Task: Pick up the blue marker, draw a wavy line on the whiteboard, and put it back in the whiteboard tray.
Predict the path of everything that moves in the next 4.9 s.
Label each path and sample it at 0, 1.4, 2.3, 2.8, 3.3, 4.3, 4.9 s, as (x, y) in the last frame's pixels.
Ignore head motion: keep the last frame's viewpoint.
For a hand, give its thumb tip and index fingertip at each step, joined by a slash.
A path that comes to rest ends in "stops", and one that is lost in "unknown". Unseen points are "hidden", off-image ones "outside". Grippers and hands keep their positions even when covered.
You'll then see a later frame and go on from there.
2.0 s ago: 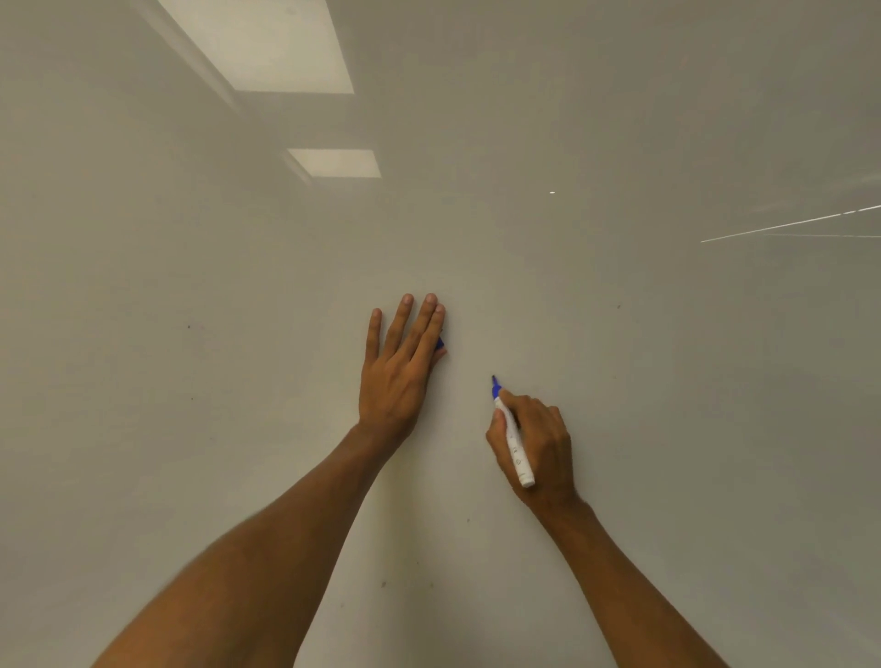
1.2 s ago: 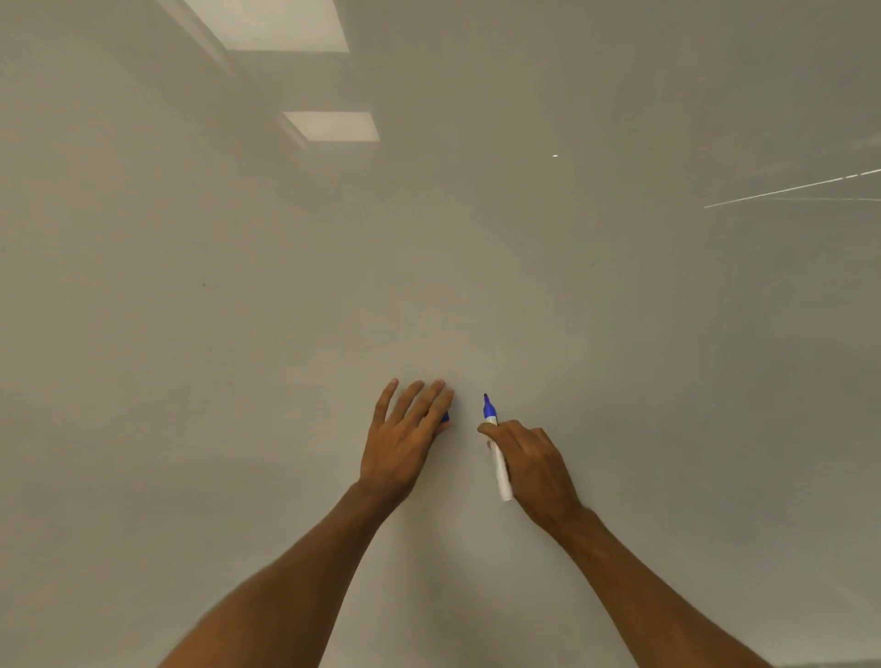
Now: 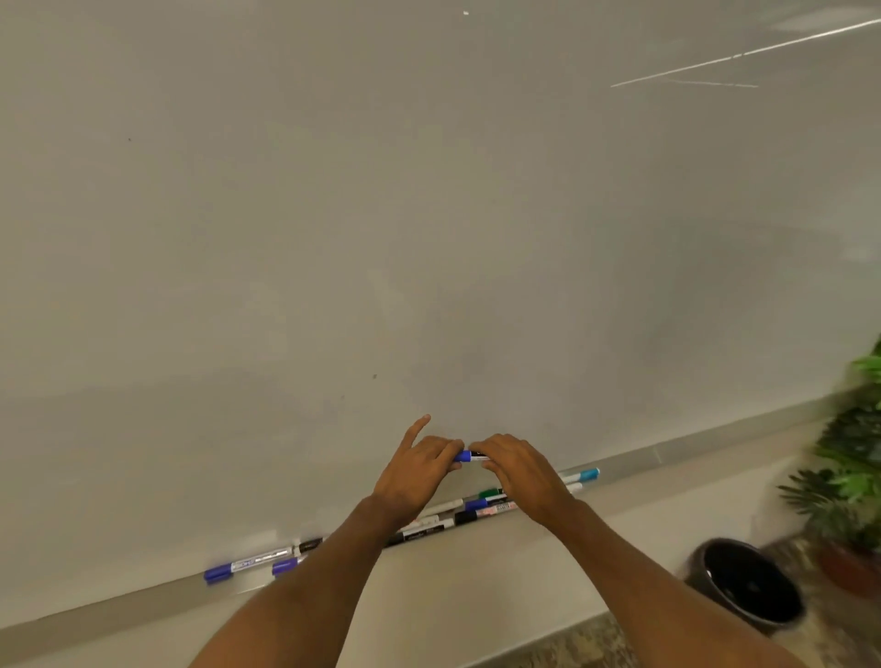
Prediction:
blue marker with white barrel: (485, 456) outside (873, 521) (863, 506) (827, 515) (815, 529) hidden
left hand: (456, 463)/(457, 453) (813, 613)/(795, 616) (824, 512)/(817, 507) (839, 526)/(816, 478) (818, 527)/(793, 489) (811, 508)/(788, 481) (802, 477)/(772, 443)
right hand: (481, 469)/(470, 450) (853, 644)/(829, 608) (839, 529)/(832, 525) (841, 522)/(835, 504) (816, 534)/(805, 516) (825, 522)/(811, 505) (806, 456)/(795, 449)

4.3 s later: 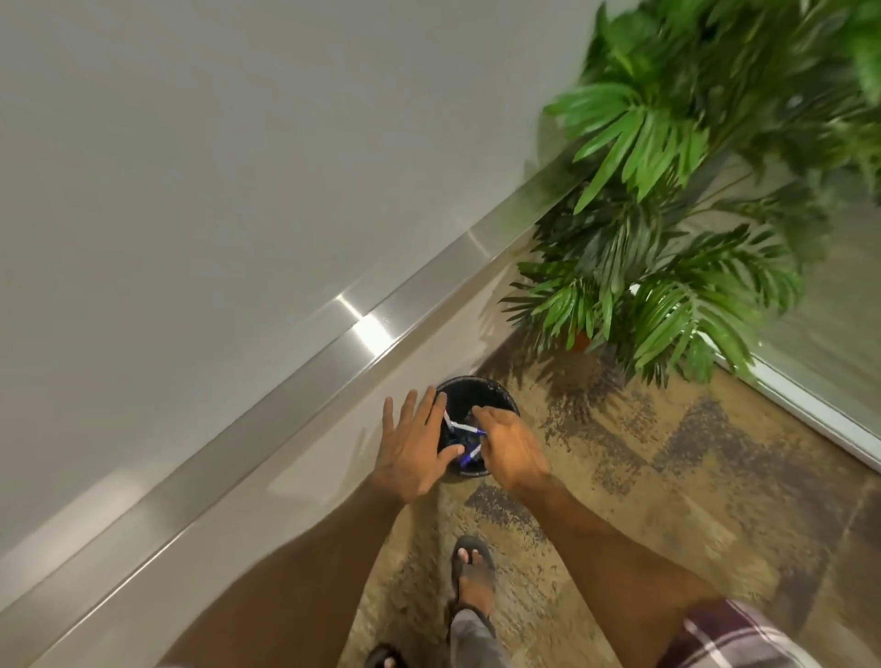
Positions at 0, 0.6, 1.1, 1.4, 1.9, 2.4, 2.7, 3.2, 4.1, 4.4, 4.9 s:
left hand: (463, 437)/(443, 385) (348, 559)/(308, 466) outside outside unknown
right hand: (488, 436)/(479, 403) (323, 555)/(351, 468) outside/(26, 651) outside unknown

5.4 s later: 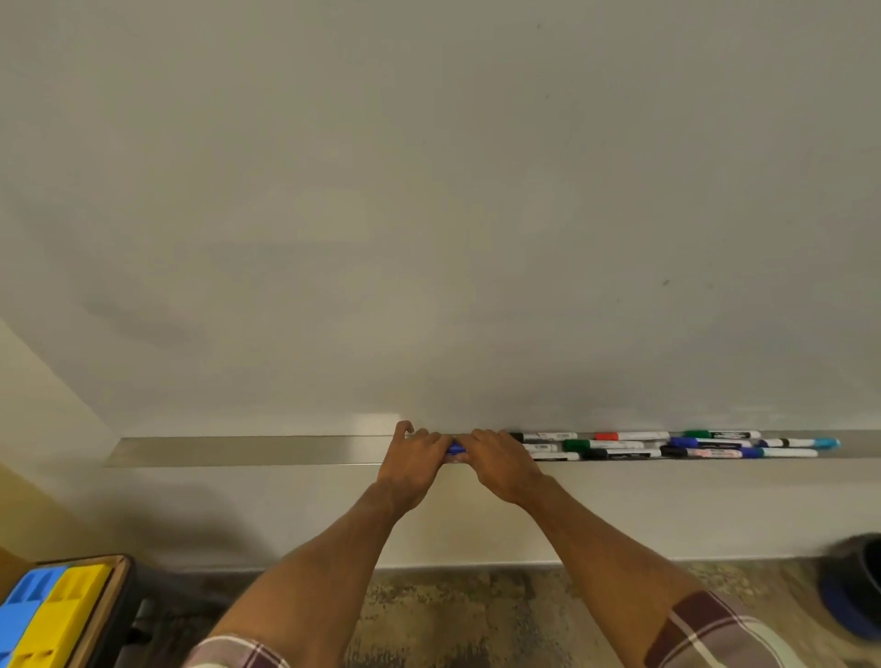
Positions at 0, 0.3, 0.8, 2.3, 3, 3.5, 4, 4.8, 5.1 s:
blue marker with printed white barrel: (476, 448) (508, 441) (603, 398) outside (858, 176) (757, 238) (728, 311) (705, 397) (699, 438)
left hand: (447, 446)/(450, 436) (478, 438)/(481, 436) (576, 405)/(561, 391) outside outside (746, 156)/(770, 95) (691, 292)/(681, 258) (663, 395)/(663, 382) (656, 433)/(659, 426)
right hand: (465, 450)/(453, 435) (496, 443)/(485, 429) (615, 403)/(607, 388) outside outside (776, 231)/(785, 200) (747, 316)/(740, 295) (700, 404)/(690, 386) (712, 449)/(690, 436)

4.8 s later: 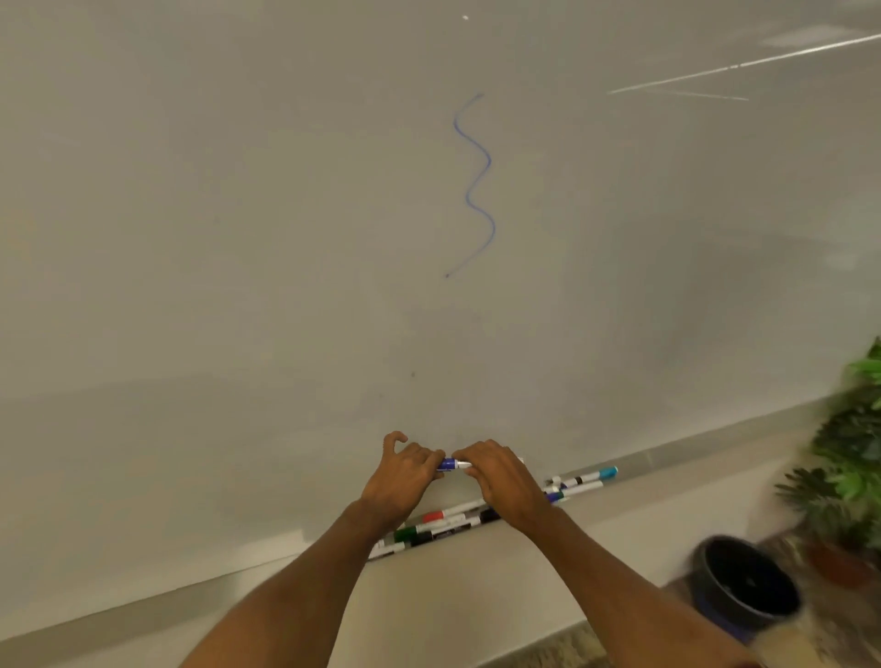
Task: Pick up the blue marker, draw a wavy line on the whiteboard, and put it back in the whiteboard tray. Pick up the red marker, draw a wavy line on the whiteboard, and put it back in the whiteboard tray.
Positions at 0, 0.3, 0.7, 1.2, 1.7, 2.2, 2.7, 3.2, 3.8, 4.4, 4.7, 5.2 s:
blue marker with printed white barrel: (475, 464) (480, 502) (523, 534) (628, 510) (674, 471) (677, 467) stops
left hand: (433, 472)/(436, 459) (440, 508)/(445, 500) (500, 546)/(505, 509) (611, 517)/(593, 476) (658, 486)/(637, 455) (658, 489)/(637, 462) (644, 494)/(613, 464) (587, 527)/(550, 499) (516, 543)/(488, 521) (426, 551)/(402, 532) (337, 582)/(318, 540) (254, 610)/(236, 573)
right hand: (463, 472)/(453, 458) (480, 510)/(461, 503) (514, 559)/(507, 532) (629, 512)/(621, 495) (681, 475)/(666, 464) (688, 471)/(668, 456) (645, 475)/(640, 457) (580, 516)/(572, 484) (513, 551)/(507, 502) (427, 551)/(435, 524) (342, 576)/(358, 550) (274, 623)/(278, 578)

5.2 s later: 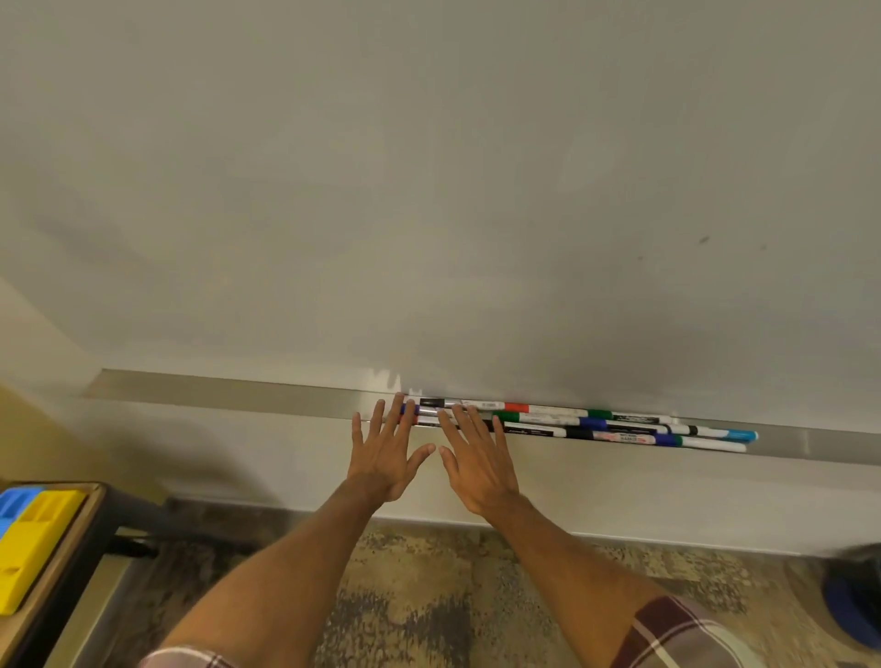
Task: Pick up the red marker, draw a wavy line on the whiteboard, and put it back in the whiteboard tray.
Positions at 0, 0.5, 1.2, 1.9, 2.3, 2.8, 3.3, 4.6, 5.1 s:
red marker with black label: (438, 421) (438, 421) (433, 423) (480, 414) (548, 400) (732, 251) outside outside (778, 181)
left hand: (432, 442)/(410, 396) (418, 445)/(396, 402) (409, 431)/(398, 395) (424, 435)/(440, 427) (492, 410)/(498, 391) (660, 278)/(664, 227) outside outside (729, 87)/outside
right hand: (438, 453)/(444, 414) (432, 452)/(422, 410) (430, 425)/(422, 400) (457, 411)/(459, 408) (522, 398)/(530, 376) (760, 241)/(738, 216) outside outside (770, 161)/(789, 127)

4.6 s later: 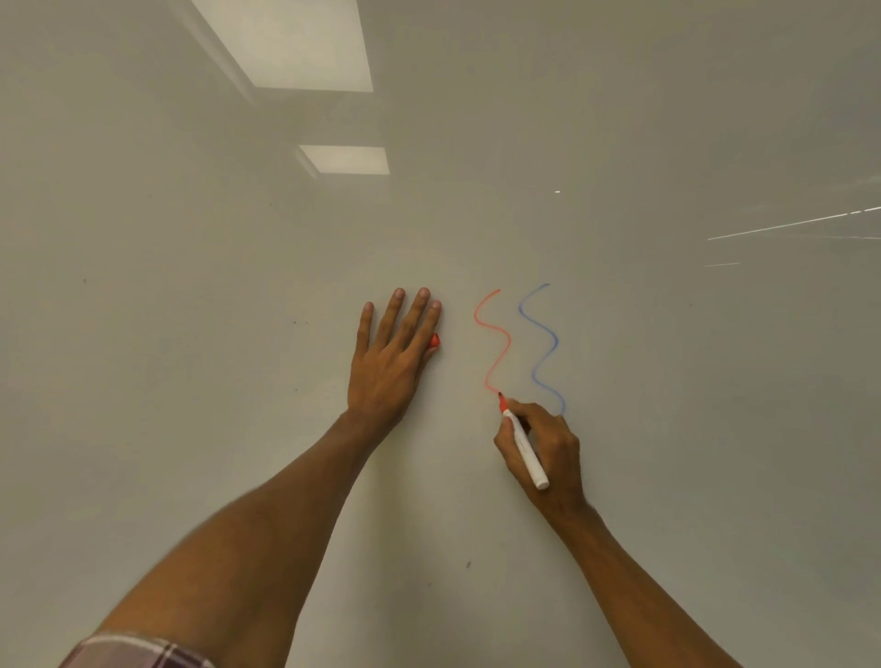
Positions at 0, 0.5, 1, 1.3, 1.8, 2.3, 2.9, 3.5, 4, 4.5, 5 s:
red marker with black label: (523, 443) (480, 529) (447, 589) (429, 628) outside outside outside outside outside stops
left hand: (432, 344)/(427, 303) (416, 482)/(413, 437) (375, 593)/(376, 546) (364, 634)/(367, 591) outside outside outside outside outside outside outside
right hand: (511, 418)/(509, 414) (456, 521)/(455, 502) (443, 608)/(433, 589) (426, 638)/(414, 614) outside/(377, 653) outside outside outside outside outside outside

